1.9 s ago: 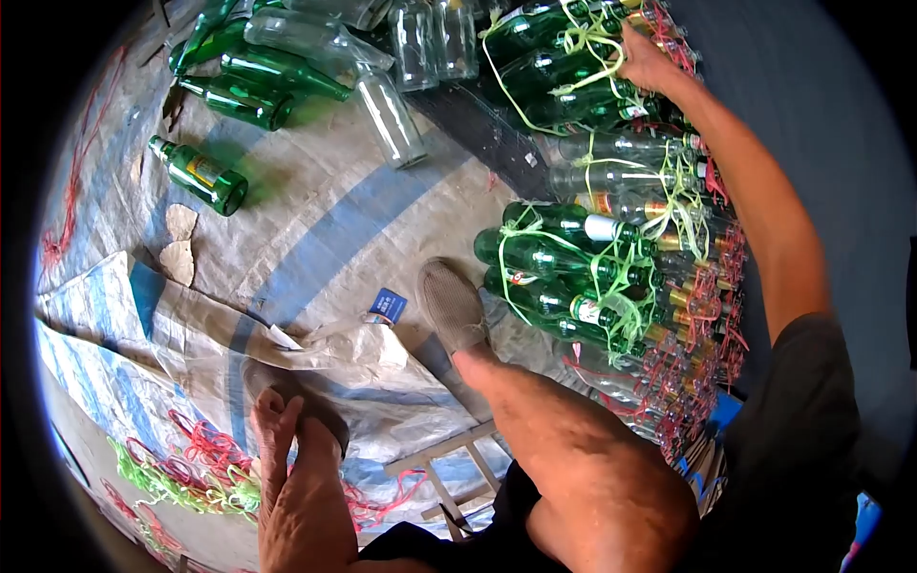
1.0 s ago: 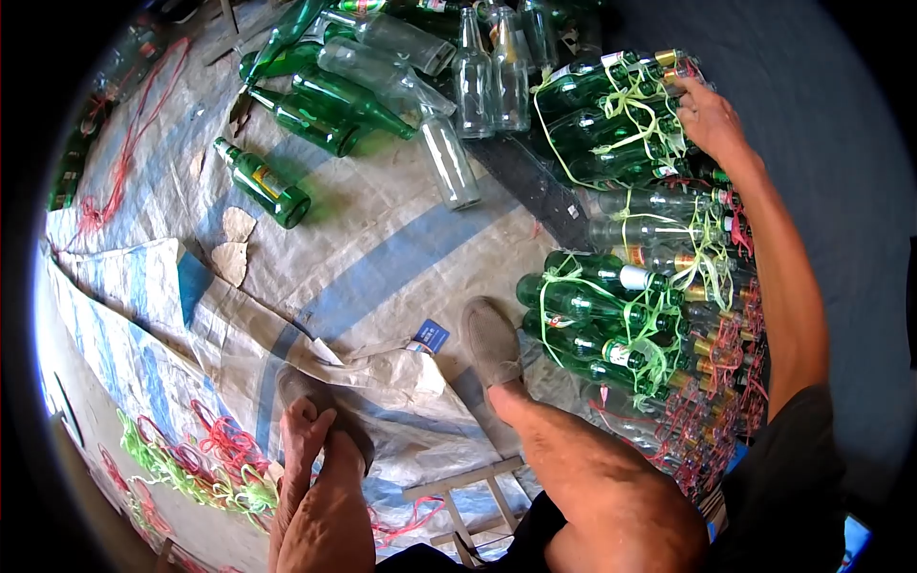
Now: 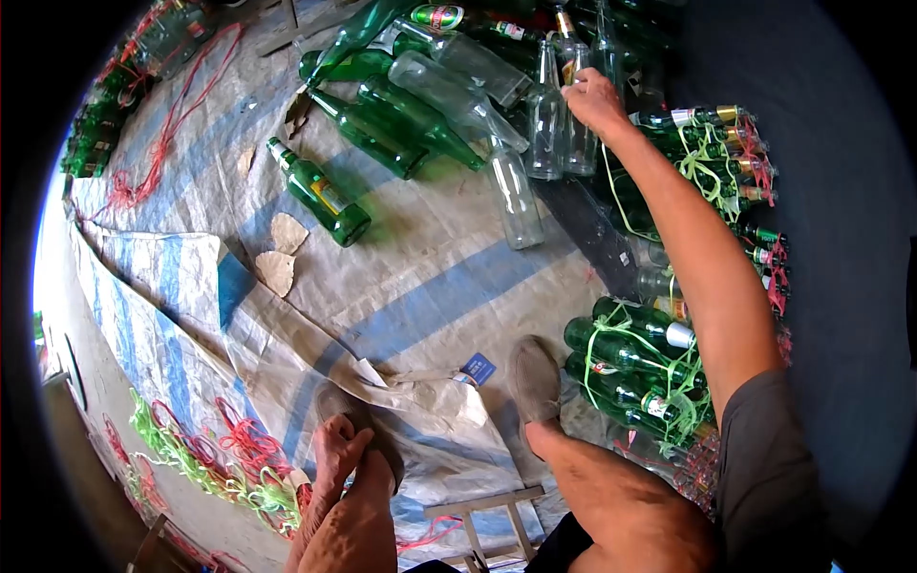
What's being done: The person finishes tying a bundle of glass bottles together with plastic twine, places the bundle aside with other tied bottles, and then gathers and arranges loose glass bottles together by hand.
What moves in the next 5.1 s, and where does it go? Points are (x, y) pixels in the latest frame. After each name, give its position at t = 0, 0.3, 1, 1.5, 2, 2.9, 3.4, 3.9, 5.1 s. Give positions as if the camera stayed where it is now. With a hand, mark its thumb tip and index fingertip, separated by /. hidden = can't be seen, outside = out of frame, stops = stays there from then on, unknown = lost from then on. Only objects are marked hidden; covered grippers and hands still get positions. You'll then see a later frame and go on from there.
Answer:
clear glass bottle: (546, 123) (546, 124) (558, 134) (589, 146) (594, 166) (288, 194) (228, 222) (232, 212) (232, 212)
right hand: (562, 87)/(573, 75) (550, 77)/(561, 66) (560, 78)/(585, 79) (602, 108)/(626, 104) (606, 137)/(630, 132) (262, 199)/(269, 158) (210, 238)/(203, 208) (269, 201)/(264, 181) (473, 136)/(495, 130)

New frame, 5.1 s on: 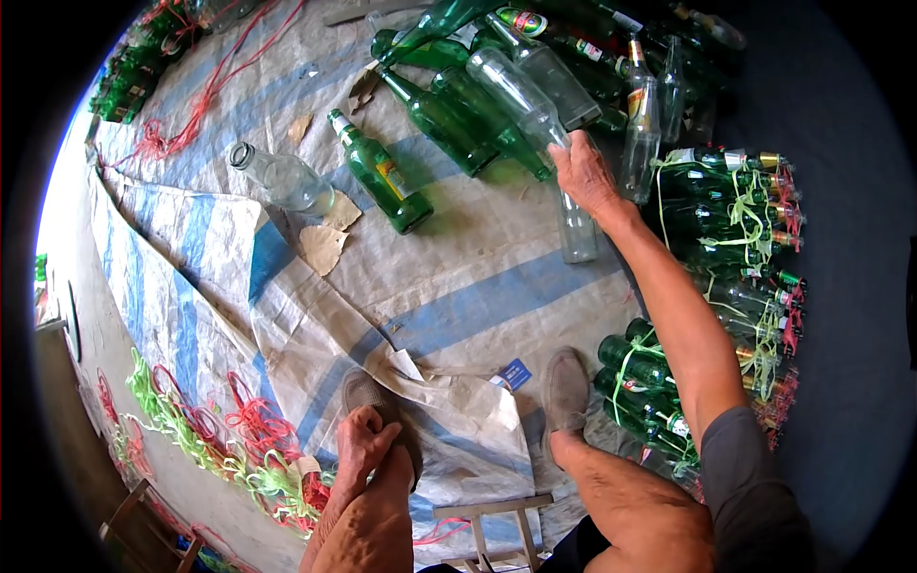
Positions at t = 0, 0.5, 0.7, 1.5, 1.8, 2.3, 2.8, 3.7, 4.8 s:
clear glass bottle: (516, 97) (506, 100) (496, 101) (463, 95) (379, 99) (318, 116) (279, 105) (284, 112) (284, 112)
clear glass bottle: (552, 79) (552, 79) (552, 79) (552, 79) (552, 79) (552, 79) (528, 94) (489, 122) (536, 124)
right hand: (549, 146)/(568, 144) (539, 149)/(553, 145) (530, 154)/(544, 145) (503, 150)/(512, 145) (414, 138)/(434, 141) (318, 112)/(340, 85) (259, 85)/(278, 73) (411, 66)/(423, 52) (509, 115)/(527, 88)

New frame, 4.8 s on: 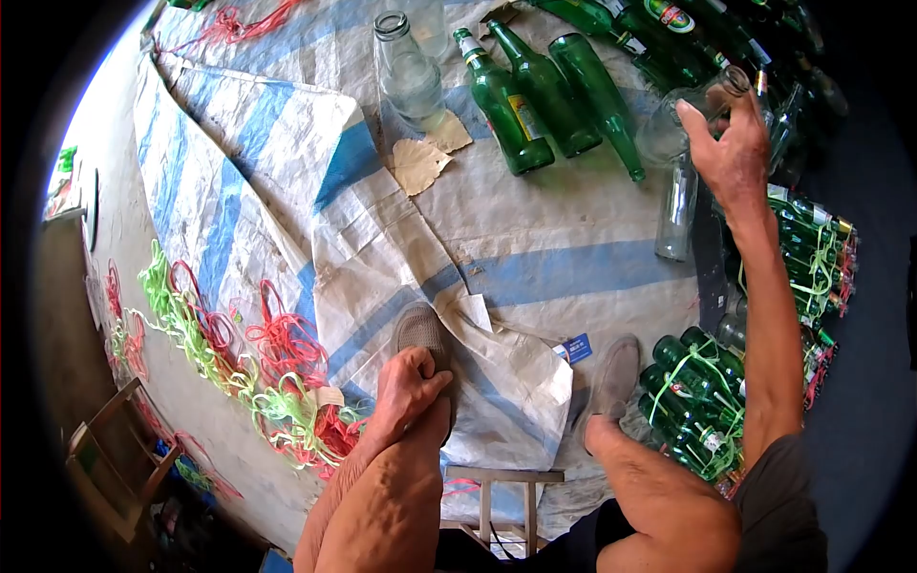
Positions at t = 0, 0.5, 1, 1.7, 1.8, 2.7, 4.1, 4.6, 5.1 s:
clear glass bottle: (685, 117) (461, 136) (392, 168) (399, 178) (391, 181) (338, 76) hidden hidden (348, 41)
clear glass bottle: (678, 203) (678, 203) (678, 203) (678, 203) (678, 203) (678, 203) (519, 252) (386, 187) (351, 124)
left hand: (448, 378)/(421, 377) (447, 378)/(421, 377) (447, 379)/(423, 379) (446, 379)/(424, 379) (431, 356)/(410, 358) (278, 58)/(283, 52) (525, 250)/(513, 213) (363, 180)/(351, 161) (319, 102)/(312, 94)
right hand: (685, 103)/(709, 88) (450, 163)/(461, 114) (363, 188)/(370, 144) (391, 192)/(386, 155) (391, 194)/(385, 152) (608, 200)/(610, 183) (525, 289)/(538, 225) (522, 187)/(543, 149) (510, 158)/(543, 133)

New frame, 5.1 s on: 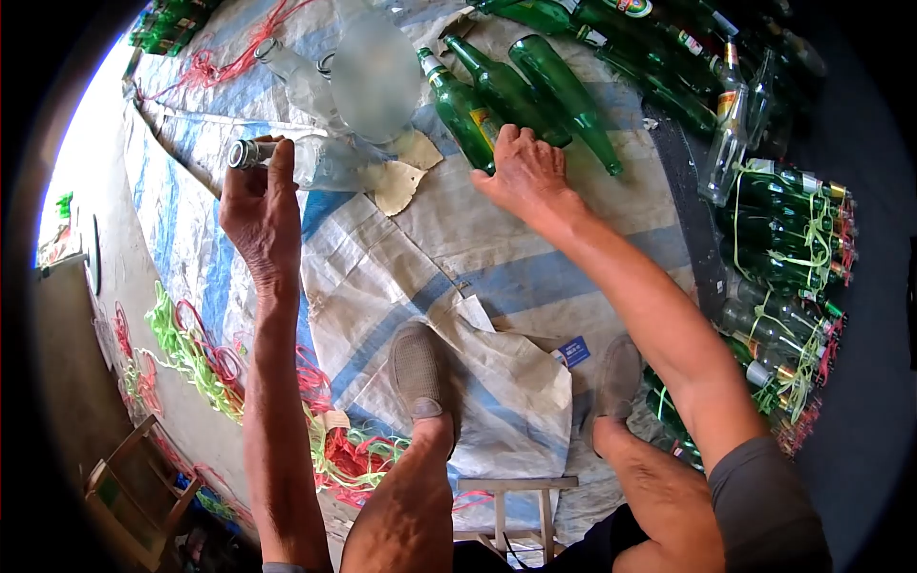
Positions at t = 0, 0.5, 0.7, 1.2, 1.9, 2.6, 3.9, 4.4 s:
green bottle with yellow label: (467, 117) (539, 203) (569, 243) (579, 258) stops
green glass bottle: (513, 97) (513, 97) (513, 97) (507, 96) (579, 165) (607, 218) stops
green glass bottle: (563, 96) (563, 96) (563, 96) (563, 96) (563, 96) (575, 88) (674, 209) (674, 209)
clear glass bottle: (724, 152) (724, 152) (724, 152) (724, 152) (724, 152) (724, 152) (724, 158) (695, 90)
left hand: (282, 145)/(276, 137) (286, 131)/(275, 128) (299, 142)/(280, 137) (322, 165)/(287, 154) (340, 181)/(293, 165) (435, 348)/(427, 334) (445, 352)/(445, 340) (444, 352)/(444, 340)
right hand: (480, 170)/(509, 141) (564, 267)/(585, 234) (588, 308)/(611, 274) (530, 125)/(554, 91) (595, 209)/(620, 186) (597, 136)/(613, 146) (718, 132)/(740, 138) (679, 96)/(703, 63)

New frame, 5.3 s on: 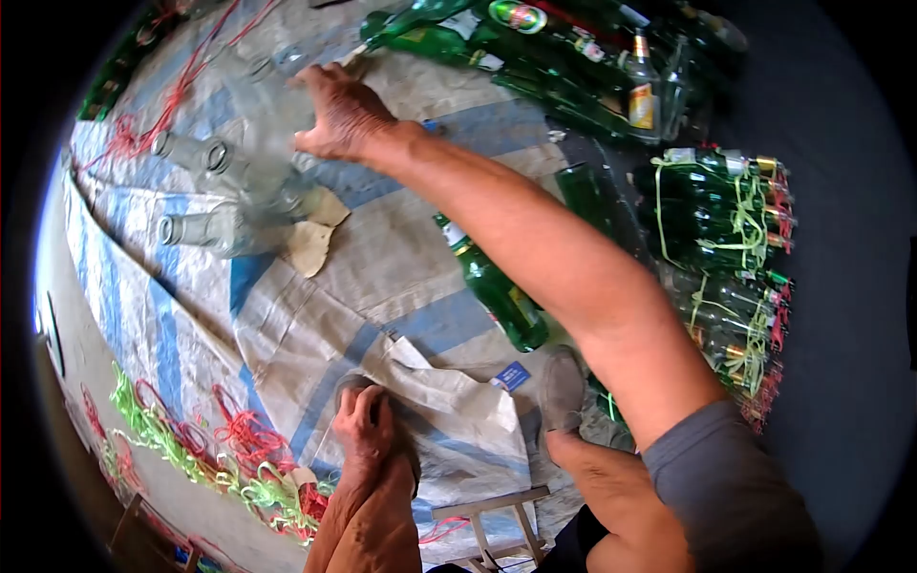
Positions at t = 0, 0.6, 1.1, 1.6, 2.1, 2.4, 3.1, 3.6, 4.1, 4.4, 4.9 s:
clear glass bottle: (673, 93) (673, 93) (672, 97) (685, 105) (706, 105) (693, 98) (353, 81) (341, 78) (338, 71) stops
right hand: (290, 142)/(302, 79) (633, 65)/(647, 43) (677, 57)/(685, 30) (694, 62)/(712, 56) (741, 84)/(756, 88) (731, 68)/(746, 64) (345, 21)/(370, 4) (311, 34)/(331, 4) (605, 57)/(610, 43) (630, 99)/(659, 85) (632, 105)/(659, 96)

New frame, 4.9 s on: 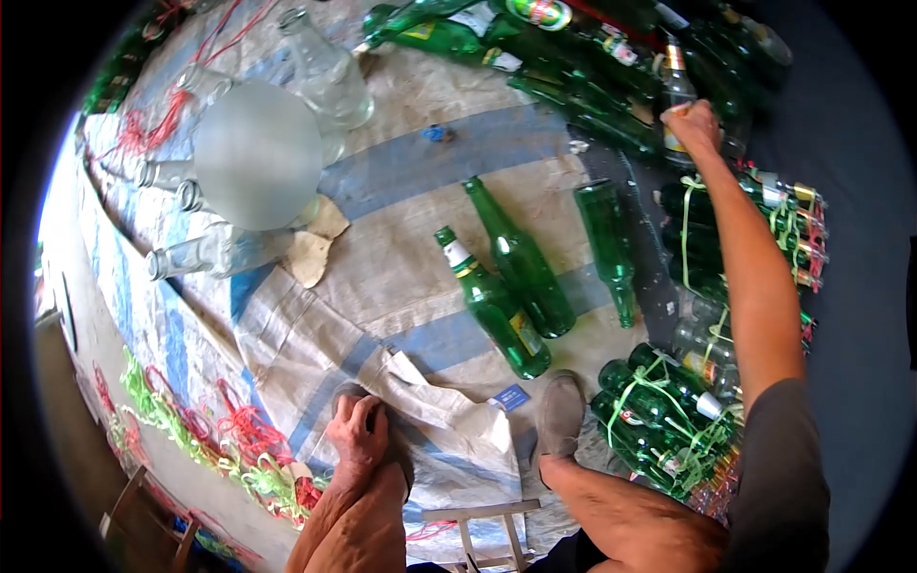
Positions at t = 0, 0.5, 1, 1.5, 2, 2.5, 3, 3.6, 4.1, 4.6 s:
clear bottle with yellow label: (678, 109) (668, 60) (371, 89) (312, 135) (334, 132) (341, 159) (350, 190) stops
left hand: (378, 409)/(377, 401) (377, 411)/(375, 402) (376, 413)/(373, 405) (374, 412)/(371, 405) (376, 411)/(375, 405) (377, 414)/(376, 408) (384, 436)/(381, 424) (369, 565)/(373, 556) unknown
right hand: (665, 116)/(696, 107) (648, 75)/(688, 60) (389, 109)/(428, 54) (340, 151)/(368, 88) (345, 165)/(377, 89) (452, 254)/(447, 225) (619, 536)/(640, 524) outside outside outside

